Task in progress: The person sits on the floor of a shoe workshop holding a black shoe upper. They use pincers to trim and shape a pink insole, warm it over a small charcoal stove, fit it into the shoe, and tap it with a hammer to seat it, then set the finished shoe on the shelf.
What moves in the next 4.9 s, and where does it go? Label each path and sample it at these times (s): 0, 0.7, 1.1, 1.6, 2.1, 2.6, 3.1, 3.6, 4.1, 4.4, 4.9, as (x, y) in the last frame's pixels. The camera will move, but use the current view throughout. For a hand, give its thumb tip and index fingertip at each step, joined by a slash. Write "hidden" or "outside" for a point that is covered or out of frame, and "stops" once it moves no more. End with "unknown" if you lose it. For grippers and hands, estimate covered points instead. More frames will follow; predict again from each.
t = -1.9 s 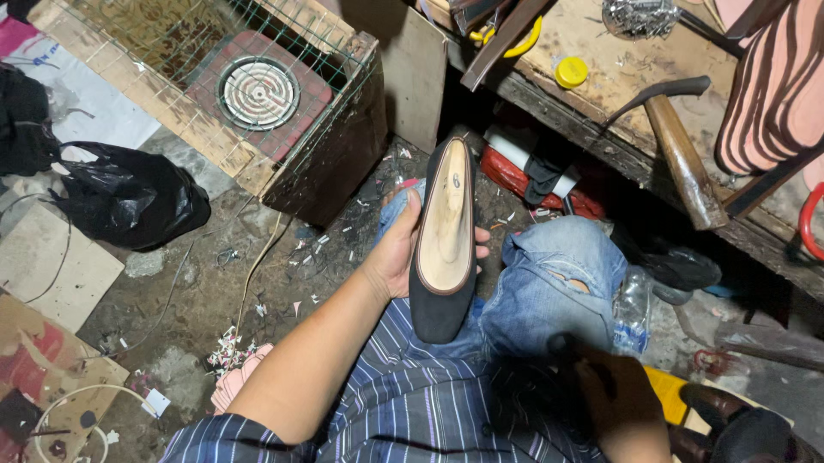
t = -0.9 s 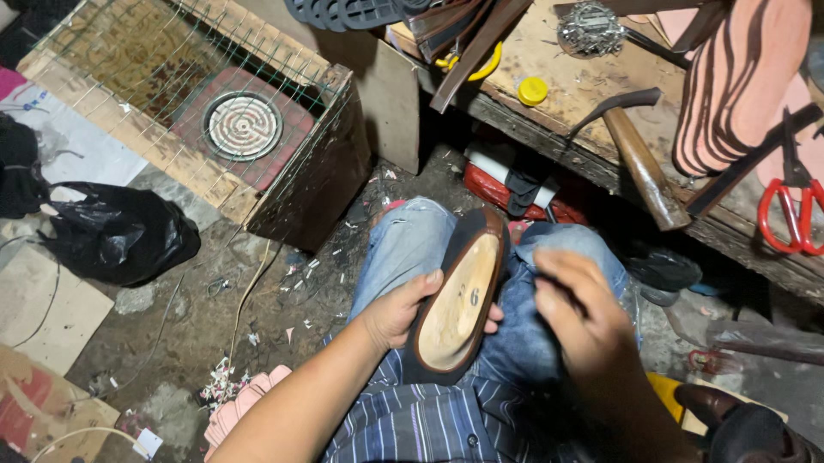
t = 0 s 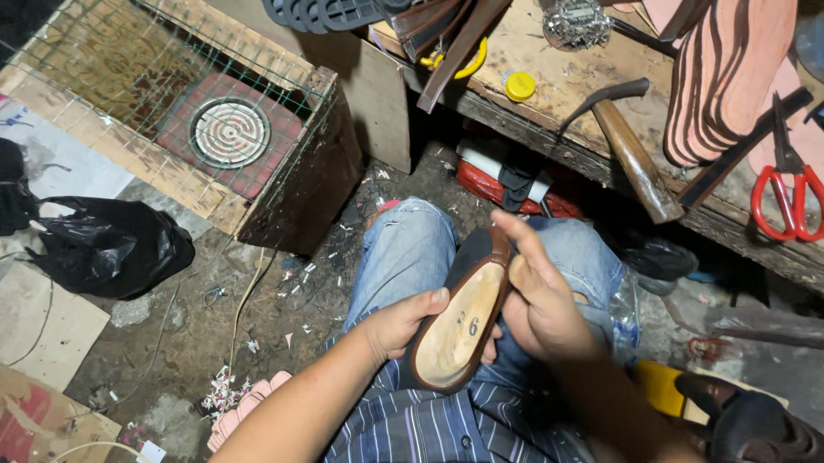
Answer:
black shoe on wooden last: (458, 313) (447, 280) (401, 306) (413, 310) (397, 225) (405, 221) (408, 215) (406, 218) (377, 218) (384, 237) (441, 263)
metal pincers with gray handles: hidden hidden hidden hidden (553, 370) (468, 294) (438, 276) (444, 275) (467, 287) (584, 116) (529, 245)
left hand: (440, 288)/(495, 313) (445, 298)/(429, 262) (400, 196)/(436, 197) (416, 197)/(431, 222) (358, 115)/(389, 142) (408, 123)/(414, 150) (418, 137)/(409, 164) (416, 150)/(413, 169) (344, 117)/(356, 138) (354, 161)/(377, 170) (459, 283)/(405, 215)
right hand: (518, 262)/(493, 219) (497, 297)/(491, 241) (453, 256)/(421, 254) (488, 276)/(481, 251) (589, 409)/(591, 377) (474, 344)/(441, 287) (452, 271)/(393, 275) (442, 274)/(401, 266) (454, 301)/(430, 284) (564, 128)/(561, 120) (520, 258)/(514, 236)

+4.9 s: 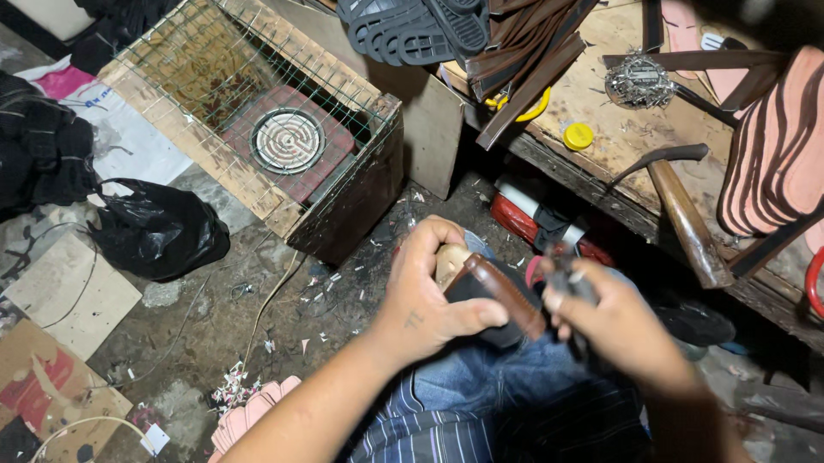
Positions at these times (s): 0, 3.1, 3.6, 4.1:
black shoe on wooden last: (489, 296) (266, 157) (262, 157) (242, 287)
left hand: (507, 319)/(458, 244) (264, 185)/(245, 178) (259, 181)/(238, 178) (221, 315)/(256, 287)

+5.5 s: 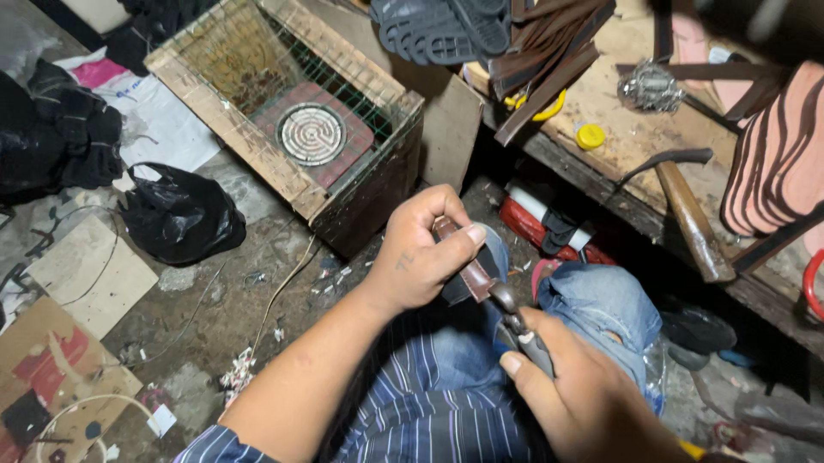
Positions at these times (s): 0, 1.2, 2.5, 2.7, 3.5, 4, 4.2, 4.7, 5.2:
black shoe on wooden last: (466, 264) (456, 258) (456, 263) (447, 262) (455, 265) (454, 256) (450, 254) (452, 261) (445, 273)
metal pincers with gray handles: (520, 332) (510, 320) (487, 319) (473, 315) (488, 319) (468, 292) (473, 287) (477, 300) (456, 305)
left hand: (478, 235)/(460, 235) (465, 219)/(451, 225) (462, 282)/(476, 233) (453, 278)/(466, 234) (445, 285)/(464, 242) (450, 271)/(460, 235) (449, 270)/(453, 232) (449, 274)/(454, 240) (436, 289)/(444, 254)
right hand: (513, 359)/(518, 308) (509, 344)/(512, 287) (481, 330)/(488, 312) (469, 329)/(474, 314) (481, 342)/(462, 312) (474, 312)/(482, 281) (469, 308)/(476, 286) (464, 320)/(472, 295) (449, 323)/(462, 303)

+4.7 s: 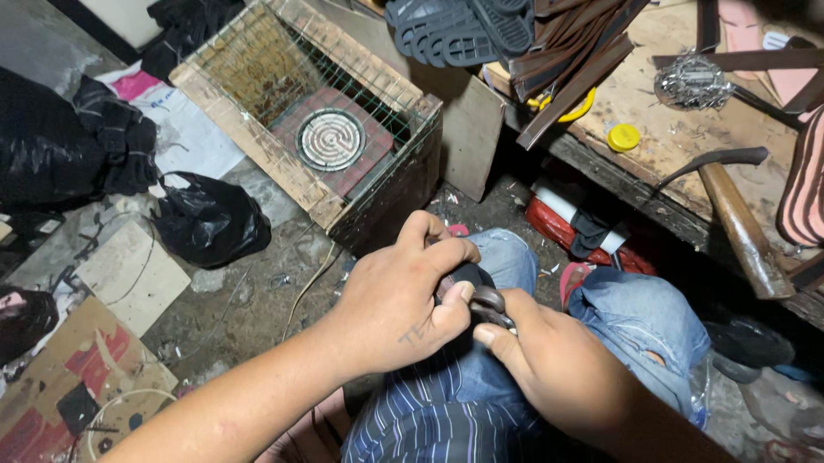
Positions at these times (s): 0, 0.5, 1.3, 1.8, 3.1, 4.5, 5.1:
black shoe on wooden last: (469, 279) (461, 292) (444, 286) (444, 285) (468, 292) (445, 290) (542, 278)
metal pincers with gray handles: (497, 315) (474, 320) (448, 341) (481, 325) (488, 340) (443, 331) (514, 335)
left hand: (465, 294)/(470, 256) (451, 309)/(460, 271) (414, 286)/(428, 251) (412, 282)/(423, 252) (457, 309)/(463, 268) (432, 316)/(425, 267) (479, 294)/(482, 260)
right hand: (483, 337)/(491, 310) (468, 339)/(482, 317) (432, 362)/(407, 360) (476, 355)/(461, 336) (470, 362)/(466, 335) (429, 345)/(442, 332) (497, 365)/(502, 313)

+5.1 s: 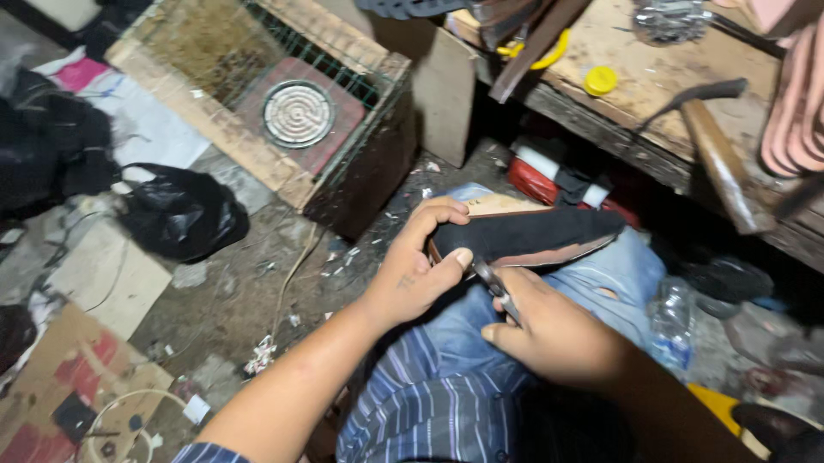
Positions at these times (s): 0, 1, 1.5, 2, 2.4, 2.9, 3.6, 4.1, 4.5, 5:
black shoe on wooden last: (525, 235) (542, 237) (546, 238) (555, 265) (571, 284) (563, 263) (561, 259) (563, 263) (515, 272) (520, 304)
metal pincers with gray handles: (502, 296) (508, 310) (509, 308) (590, 397) (600, 379) stops
wooden-handled cobbler's hammer: (718, 152) (718, 152) (718, 152) (718, 152) (715, 150) (608, 277) (570, 273) (645, 198) (716, 134) (716, 141)
left hand: (462, 258)/(463, 223) (480, 264)/(488, 225) (483, 270)/(483, 228) (494, 256)/(491, 238) (511, 266)/(505, 253) (499, 289)/(496, 218) (504, 281)/(500, 215) (503, 285)/(502, 224) (495, 254)/(501, 194) (538, 257)/(547, 222)
right hand: (487, 327)/(489, 276) (506, 336)/(498, 295) (507, 335)/(500, 311) (588, 405)/(591, 363) (700, 208)/(743, 168) (620, 327)/(617, 338) (566, 308)/(585, 296) (636, 241)/(662, 213) (654, 195)/(685, 156) (582, 279)/(590, 258)

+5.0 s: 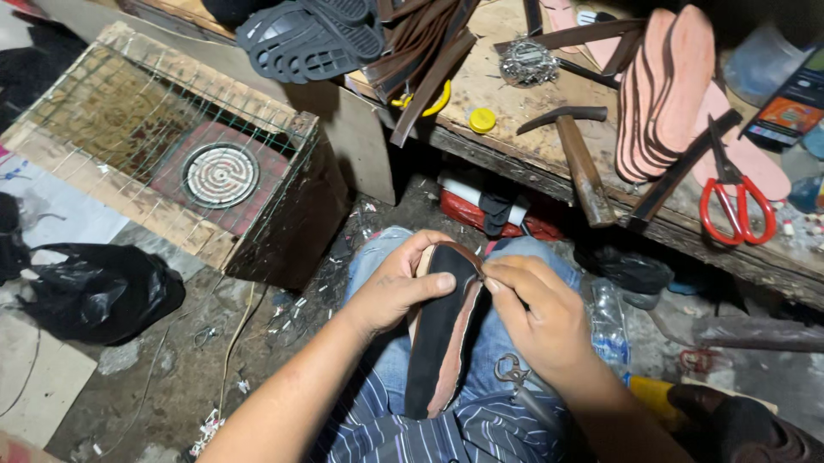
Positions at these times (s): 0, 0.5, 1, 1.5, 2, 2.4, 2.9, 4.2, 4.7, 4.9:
black shoe on wooden last: (443, 328) (474, 335) (494, 333) (496, 329) (484, 335) (474, 347) (486, 338) (472, 354) (478, 368) (464, 353)
metal pincers with gray handles: (528, 391) (600, 406) (566, 334) (547, 316) (545, 313) (545, 310) (518, 341) (500, 373) (511, 383) (491, 372)
left hand: (450, 281)/(457, 248) (504, 299)/(508, 253) (528, 317)/(544, 270) (530, 317)/(544, 271) (528, 307)/(541, 277) (533, 300)/(543, 281) (501, 338)/(511, 295) (484, 367)/(482, 322) (490, 379)/(488, 333) (474, 362)/(473, 328)
right hand: (492, 295)/(495, 275) (549, 408)/(570, 378) (566, 350)/(565, 320) (562, 338)/(562, 333) (555, 334)/(555, 323) (554, 335)/(556, 327) (533, 361)/(531, 344) (508, 397)/(510, 372) (524, 407)/(528, 386) (519, 394)/(512, 375)

